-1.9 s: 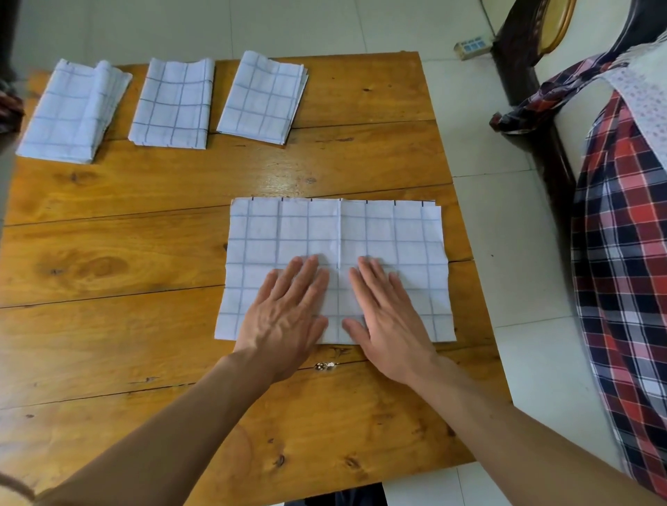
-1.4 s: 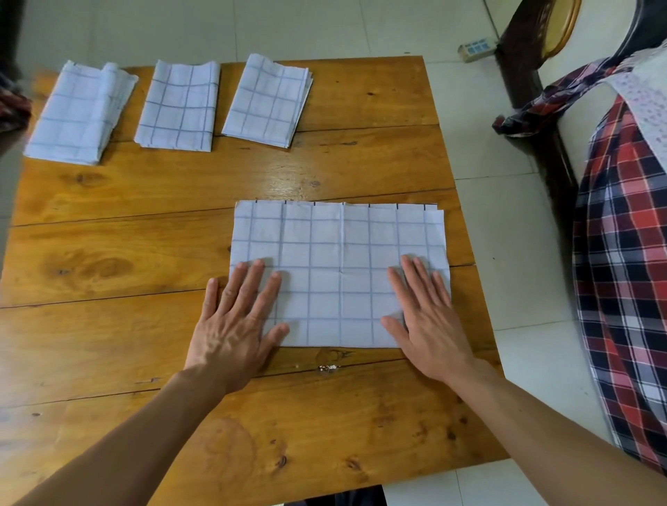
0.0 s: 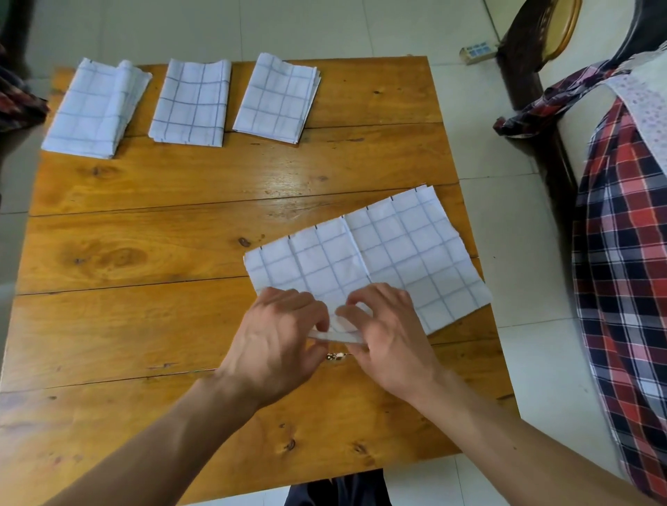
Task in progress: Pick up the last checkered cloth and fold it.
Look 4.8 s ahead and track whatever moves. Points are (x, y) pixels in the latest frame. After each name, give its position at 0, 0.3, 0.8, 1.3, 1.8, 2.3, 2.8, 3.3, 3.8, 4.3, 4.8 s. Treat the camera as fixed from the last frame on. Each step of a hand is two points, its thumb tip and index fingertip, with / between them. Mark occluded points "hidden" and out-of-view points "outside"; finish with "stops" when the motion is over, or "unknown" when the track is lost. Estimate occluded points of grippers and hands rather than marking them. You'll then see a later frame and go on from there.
white checkered cloth: (367, 266) (388, 262) (345, 262) (325, 302) (323, 293) (326, 308) (320, 273) (316, 248) stops
left hand: (320, 340)/(319, 336) (300, 323)/(307, 303) (256, 342)/(259, 331) (281, 390)/(282, 389) (275, 363)/(263, 349) (264, 339)/(268, 324) (258, 319)/(256, 309) (264, 284)/(242, 260) (251, 272)/(233, 250) (262, 280)/(241, 256) (260, 281)/(246, 259)
right hand: (344, 346)/(342, 314) (384, 321)/(380, 311) (383, 316)/(378, 306) (393, 322)/(380, 298) (389, 314)/(378, 296) (388, 310)/(377, 297) (385, 311)/(384, 294) (386, 276)/(390, 272) (385, 268)/(394, 250) stops

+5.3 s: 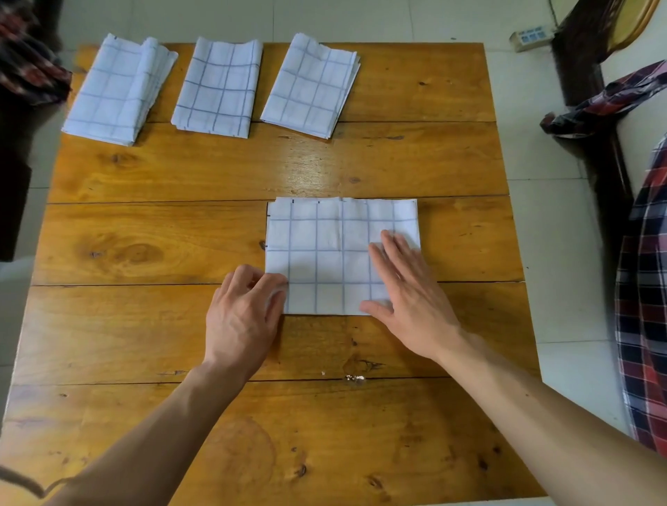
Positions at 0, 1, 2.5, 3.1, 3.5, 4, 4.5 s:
white checkered cloth: (343, 257) (344, 256) (344, 255) (345, 252) (369, 173) (331, 303) (320, 307)
left hand: (279, 292)/(280, 285) (297, 303)/(305, 266) (286, 294)/(277, 237) (292, 262)/(278, 243) (308, 201)/(315, 202) (303, 357)/(311, 358) (279, 363)/(280, 361)
right hand: (360, 301)/(375, 241) (368, 313)/(400, 213) (367, 299)/(372, 253) (364, 291)/(371, 253) (399, 254)/(428, 194) (405, 347)/(397, 280) (377, 358)/(351, 315)

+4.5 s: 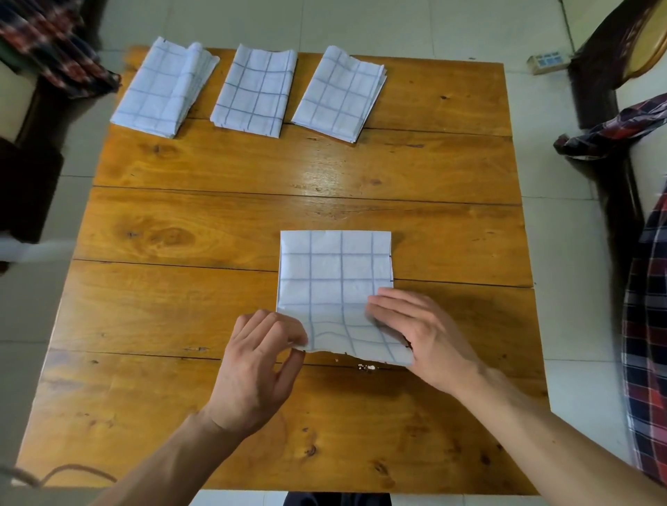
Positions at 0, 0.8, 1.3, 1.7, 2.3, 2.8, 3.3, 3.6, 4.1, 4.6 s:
white checkered cloth: (339, 296) (337, 310) (338, 271) stops
left hand: (299, 343)/(301, 340) (286, 327)/(284, 315) (281, 299)/(280, 298) (282, 284)/(268, 255) (285, 289)/(287, 263) (293, 293)/(289, 249) (297, 296)/(281, 225) (298, 297)/(280, 224) (298, 298)/(280, 225) (292, 305)/(304, 271)
right hand: (388, 350)/(366, 307) (404, 330)/(376, 305) (389, 302)/(398, 301) (387, 285)/(395, 291) (389, 289)/(395, 299) (359, 285)/(365, 248) (306, 290)/(309, 236) (329, 295)/(331, 237) (371, 298)/(374, 235) (381, 300)/(379, 238)

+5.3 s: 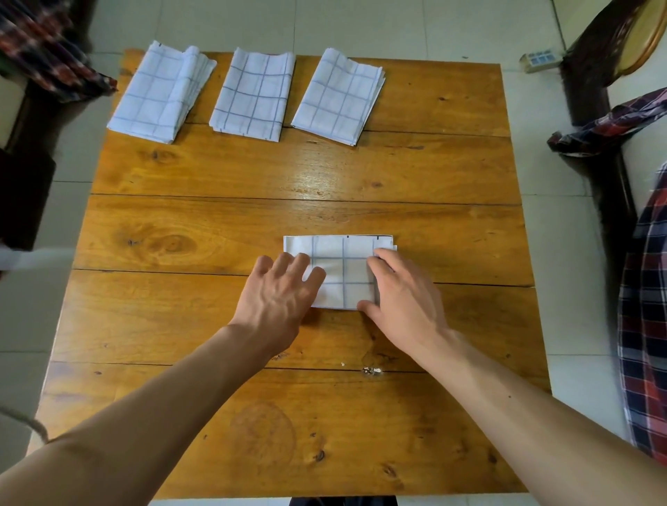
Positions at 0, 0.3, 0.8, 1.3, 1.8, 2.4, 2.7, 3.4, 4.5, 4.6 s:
white checkered cloth: (341, 272) (339, 271) (338, 290) (626, 233) hidden hidden hidden hidden outside outside
left hand: (293, 301)/(318, 267) (282, 296)/(296, 281) (314, 298)/(312, 310) unknown
right hand: (357, 305)/(371, 261) (357, 304)/(370, 260) (344, 319)/(345, 280) unknown

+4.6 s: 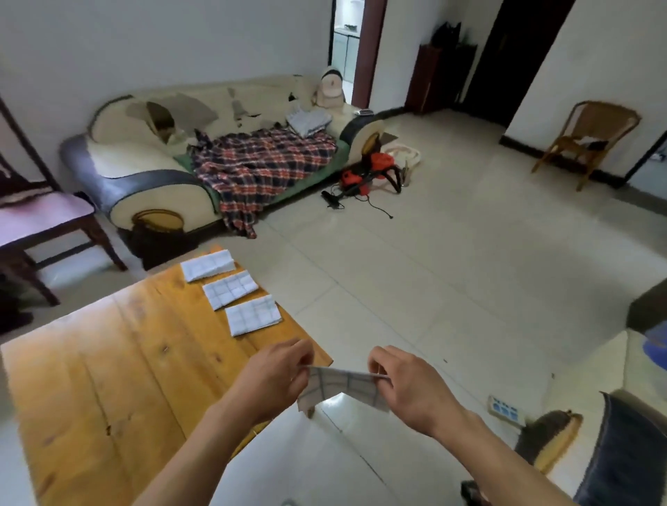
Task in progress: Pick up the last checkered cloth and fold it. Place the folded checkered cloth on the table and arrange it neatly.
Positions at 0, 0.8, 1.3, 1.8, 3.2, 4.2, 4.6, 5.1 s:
white checkered cloth: (343, 387) (271, 334) (281, 339) (278, 351) stops
left hand: (310, 367)/(311, 366) (241, 320)/(243, 315) (252, 324)/(252, 324) (249, 345)/(240, 345) (282, 218)/(277, 214) (322, 180)/(315, 179) (248, 196)/(241, 197) (227, 248)/(222, 254)
right hand: (380, 375)/(378, 375) (290, 294)/(287, 292) (290, 298)/(288, 297) (287, 316)/(280, 310) (341, 205)/(331, 185) (365, 170)/(356, 158) (293, 176)/(278, 165) (243, 211)/(222, 212)

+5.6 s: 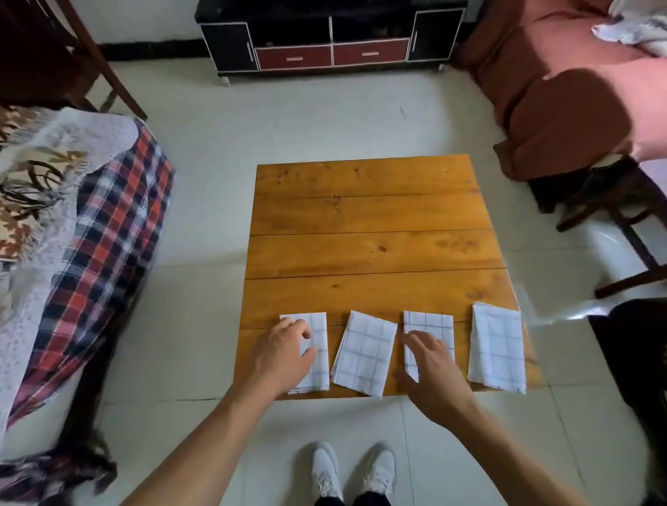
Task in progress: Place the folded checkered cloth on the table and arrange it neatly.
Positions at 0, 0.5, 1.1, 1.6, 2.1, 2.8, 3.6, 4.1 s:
white checkered cloth: (365, 354) (365, 354) (361, 350) (359, 347) (358, 347) (358, 346) (361, 333) (362, 336)
white cloth with dark checks: (429, 344) (429, 344) (429, 344) (429, 344) (429, 344) (425, 350) (419, 331) (419, 331)
left hand: (315, 340)/(312, 333) (318, 363)/(310, 345) (324, 385)/(316, 347) (324, 383)/(317, 343) (328, 378)/(319, 339) (385, 378)/(378, 346) (388, 364)/(378, 331) (389, 364)/(374, 331)
right hand: (393, 364)/(396, 330) (357, 374)/(367, 343) (353, 381)/(354, 340) (354, 376)/(351, 334) (354, 373)/(352, 333) (408, 382)/(413, 344) (407, 359)/(407, 323) (403, 356)/(404, 321)

